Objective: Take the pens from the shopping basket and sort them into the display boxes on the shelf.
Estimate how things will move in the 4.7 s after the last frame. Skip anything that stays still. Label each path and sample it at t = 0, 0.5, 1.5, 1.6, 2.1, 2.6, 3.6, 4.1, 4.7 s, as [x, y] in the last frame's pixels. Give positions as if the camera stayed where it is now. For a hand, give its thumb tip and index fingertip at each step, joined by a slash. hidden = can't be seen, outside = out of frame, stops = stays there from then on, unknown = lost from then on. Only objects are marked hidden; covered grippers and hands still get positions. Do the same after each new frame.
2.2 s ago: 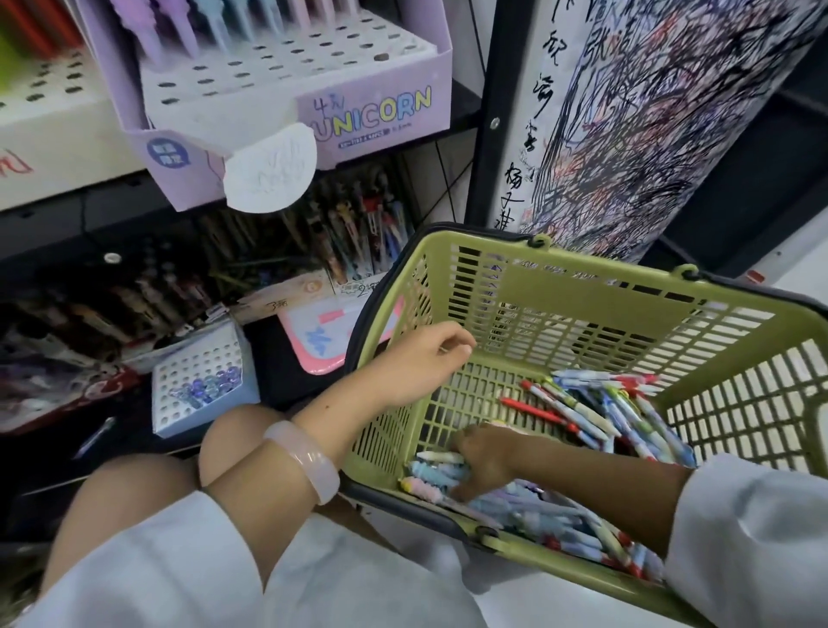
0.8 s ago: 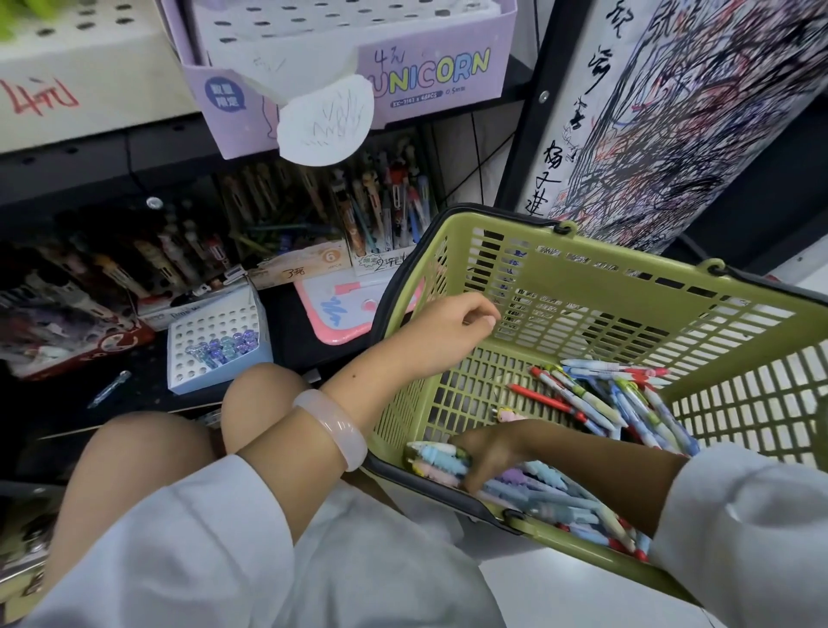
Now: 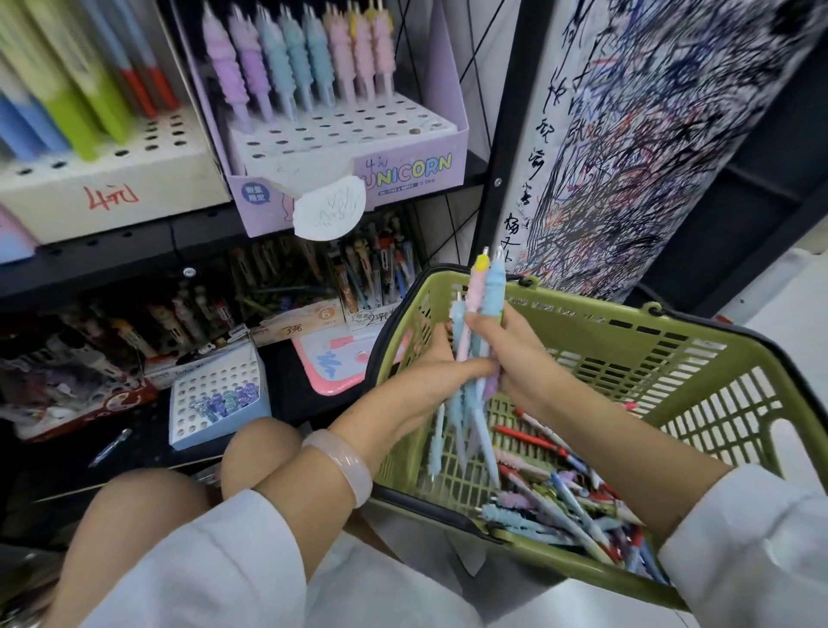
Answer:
green and white pen: [461, 374] [487, 276] [516, 209] [474, 192] [63, 69] outside outside outside outside
purple unicorn pen: [490, 385] [498, 409] [439, 384] [413, 363] [111, 321] outside outside outside outside
blue unicorn pen: [490, 311] [477, 298] [411, 232] [376, 197] outside outside outside outside outside
blue unicorn pen: hidden hidden [421, 372] [394, 350] [101, 318] outside outside outside [24, 146]
pink unicorn pen: [472, 311] [461, 290] [393, 214] [356, 174] outside outside outside outside outside
left hand: [499, 363]/[483, 328] [486, 342]/[484, 308] [422, 270]/[414, 253] [390, 241]/[379, 226] [35, 186]/outside outside outside outside outside
right hand: [461, 313]/[454, 303] [485, 274]/[443, 277] [484, 225]/[475, 218] [465, 181]/[442, 198] [36, 59]/[21, 24] outside outside outside outside

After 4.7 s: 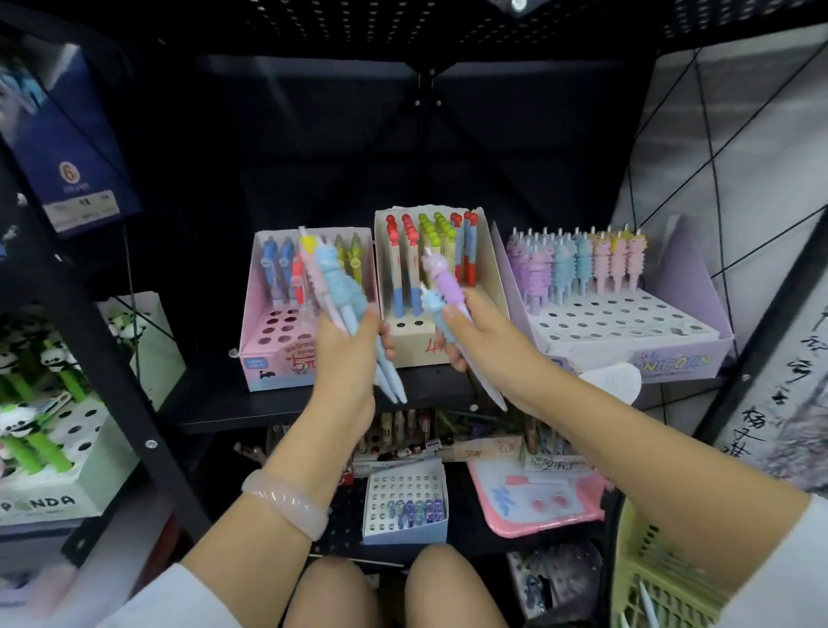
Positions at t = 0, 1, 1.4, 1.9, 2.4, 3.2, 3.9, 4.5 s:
purple unicorn pen: [461, 315] [619, 241] [590, 254] [586, 252] [574, 264] [585, 269] stops
blue unicorn pen: hidden [489, 300] [481, 304] [489, 311] [491, 311] [522, 304] [608, 246] [584, 257]
blue unicorn pen: [342, 298] [489, 285] [479, 290] [486, 298] [488, 300] [526, 291] [507, 289] [497, 290]
blue unicorn pen: [446, 328] [504, 314] [495, 317] [505, 326] [506, 326] [537, 319] [508, 325] [501, 324]
pink unicorn pen: [320, 285] [456, 266] [448, 276] [456, 284] [457, 285] [485, 275] [469, 275] [461, 281]
left hand: [369, 308]/[366, 307] [500, 302]/[493, 276] [489, 307]/[483, 282] [501, 316]/[491, 287] [503, 318]/[489, 285] [531, 307]/[526, 284] [509, 308]/[513, 302] [504, 310]/[509, 307]
right hand: [442, 303]/[426, 296] [574, 233]/[600, 262] [545, 271]/[563, 294] [537, 295]/[561, 304] [540, 304]/[564, 310] [556, 276]/[561, 270] [621, 218]/[626, 216] [585, 243]/[594, 237]

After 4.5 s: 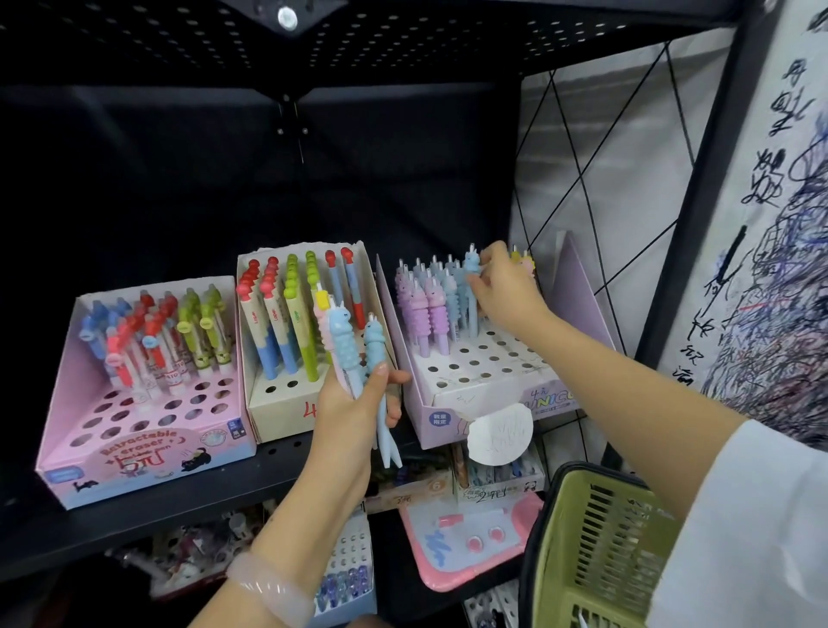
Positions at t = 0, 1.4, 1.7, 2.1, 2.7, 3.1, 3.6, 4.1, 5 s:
blue unicorn pen: [345, 352] [492, 280] [483, 294] stops
blue unicorn pen: [378, 378] [379, 392] [389, 387] [399, 385] [487, 283] [456, 304] [456, 308] stops
blue unicorn pen: hidden [351, 347] [359, 359] [364, 363] [346, 371] [346, 371] [357, 367] [383, 317] [427, 309]
pink unicorn pen: [326, 334] [359, 324] [373, 336] [379, 338] [367, 345] [369, 344] [383, 339] [518, 259] [500, 291]
left hand: [381, 360]/[384, 357] [380, 356]/[388, 359] [388, 363]/[401, 356] [396, 358]/[413, 362] [370, 357]/[394, 360] [371, 364]/[394, 370] [382, 354]/[407, 361] [403, 324]/[416, 336] [423, 324]/[442, 330]
right hand: [470, 270]/[480, 263] [488, 264]/[492, 268] [489, 296]/[496, 297] [407, 310]/[399, 346] [499, 241]/[500, 244] [451, 290]/[456, 276] [401, 299]/[399, 299] [536, 211]/[535, 225] [490, 258]/[485, 264]

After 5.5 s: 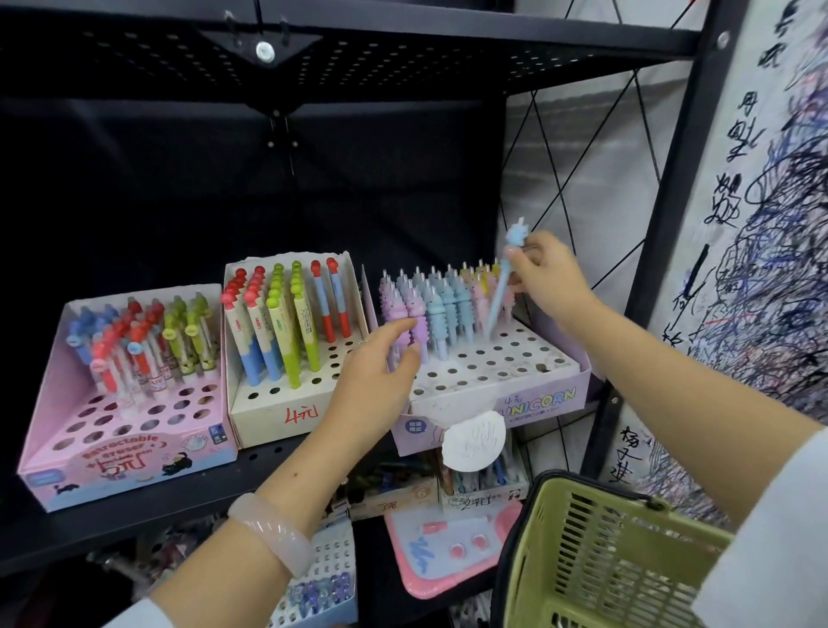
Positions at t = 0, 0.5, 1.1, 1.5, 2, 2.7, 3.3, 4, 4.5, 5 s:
blue unicorn pen: [505, 276] [475, 291] [455, 319] stops
red and white pen: hidden hidden hidden hidden hidden hidden [643, 522] [482, 414] [221, 402] [142, 354]
green and white pen: hidden hidden hidden hidden hidden hidden hidden hidden [176, 420] [11, 455]
pink unicorn pen: hidden hidden hidden hidden hidden outside [622, 513] [451, 411] [161, 404] outside
red and blue pen: hidden hidden hidden hidden hidden hidden hidden hidden [195, 561] [18, 519]
red and blue pen: hidden hidden hidden hidden hidden hidden [601, 570] [427, 485] [165, 490] outside
left hand: [415, 339]/[419, 309] [415, 349]/[415, 317] [417, 358]/[417, 322] [508, 397]/[513, 361] [639, 617]/[631, 575] [616, 608]/[618, 582] [638, 584]/[619, 540] [466, 471]/[467, 495] [207, 444]/[233, 439] [37, 461]/[68, 458]
right hand: [508, 247]/[508, 245] [477, 267]/[479, 266] [450, 318]/[457, 309] [516, 351]/[502, 354] outside outside [595, 521]/[583, 531] [490, 363]/[447, 375] [247, 337]/[224, 354] [150, 310]/[153, 313]

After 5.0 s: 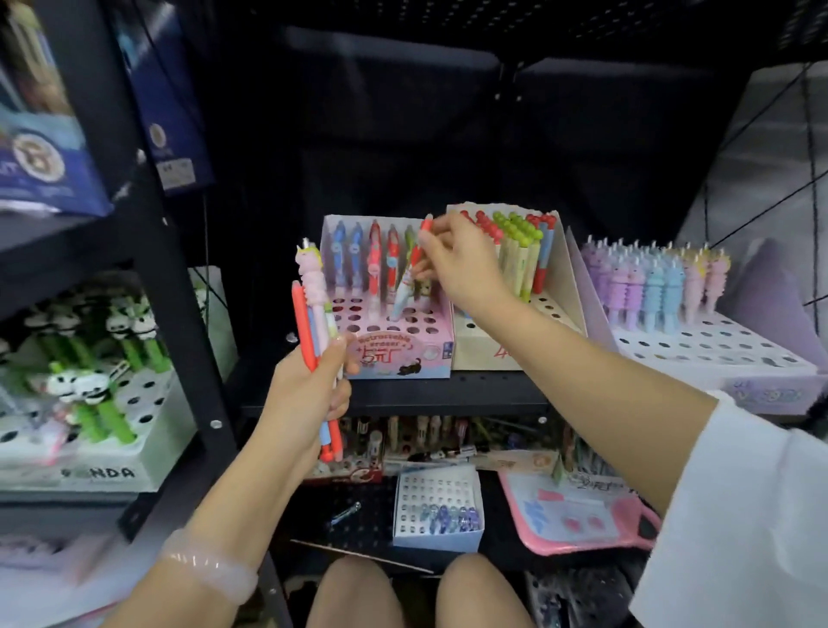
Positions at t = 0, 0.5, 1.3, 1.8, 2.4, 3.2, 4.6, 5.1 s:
red and white pen: [411, 267] [393, 272] [396, 279] stops
green and white pen: [331, 324] [359, 337] [486, 301] [473, 288] [419, 256] [416, 272] stops
pink unicorn pen: [314, 295] [344, 298] [453, 311] [416, 309] [341, 312] [395, 300] [734, 268] [715, 288]
red and blue pen: [323, 375] [346, 388] [454, 374] [422, 370] [339, 363] [388, 361] [677, 294] [678, 297]
red and blue pen: [310, 363] [333, 370] [433, 369] [401, 367] [326, 367] [374, 366] [621, 322] [613, 328]
left hand: [338, 335]/[356, 339] [366, 344]/[379, 353] [460, 344]/[471, 368] [424, 339]/[440, 357] [344, 333]/[367, 346] [395, 332]/[418, 349] [639, 301]/[647, 302] [635, 302]/[649, 307]
right hand: [421, 230]/[421, 234] [399, 241]/[393, 245] [513, 253]/[505, 249] [500, 237]/[482, 241] [422, 212]/[425, 225] [398, 272]/[393, 278] [734, 245]/[737, 247] [721, 281]/[731, 282]

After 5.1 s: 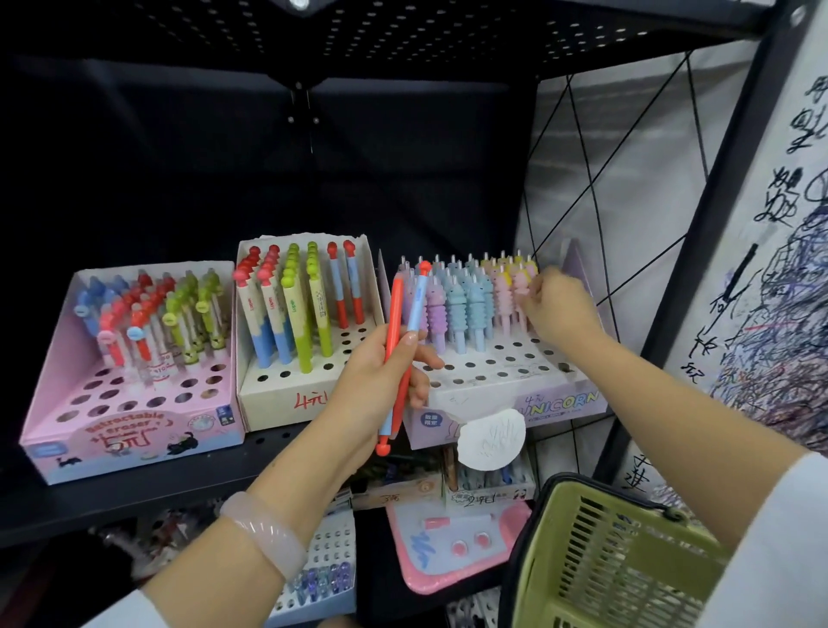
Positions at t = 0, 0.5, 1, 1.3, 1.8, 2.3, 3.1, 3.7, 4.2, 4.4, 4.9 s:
red and blue pen: [413, 330] [370, 309] [342, 270] [347, 280] [336, 291] [336, 291] [336, 291] [336, 291] [336, 291] [336, 291] hidden
red and blue pen: [391, 363] [327, 363] [275, 379] [267, 377] [265, 377] [309, 410] [368, 270] [355, 289] [355, 289] [355, 289] hidden
left hand: [413, 330]/[428, 334] [346, 330]/[363, 328] [272, 363]/[288, 374] [265, 365]/[282, 371] [265, 361]/[277, 369] [303, 363]/[296, 376] [251, 362]/[259, 326] [258, 379]/[261, 334] [435, 438]/[446, 401] [503, 486]/[524, 463] [626, 607]/[628, 571]
right hand: [526, 288]/[538, 286] [379, 248]/[380, 268] [342, 236]/[357, 251] [342, 259]/[356, 275] [351, 286]/[353, 301] [312, 367]/[292, 360] [368, 296]/[371, 304] [369, 287]/[366, 296] [464, 377]/[446, 369] [603, 478]/[585, 473] outside

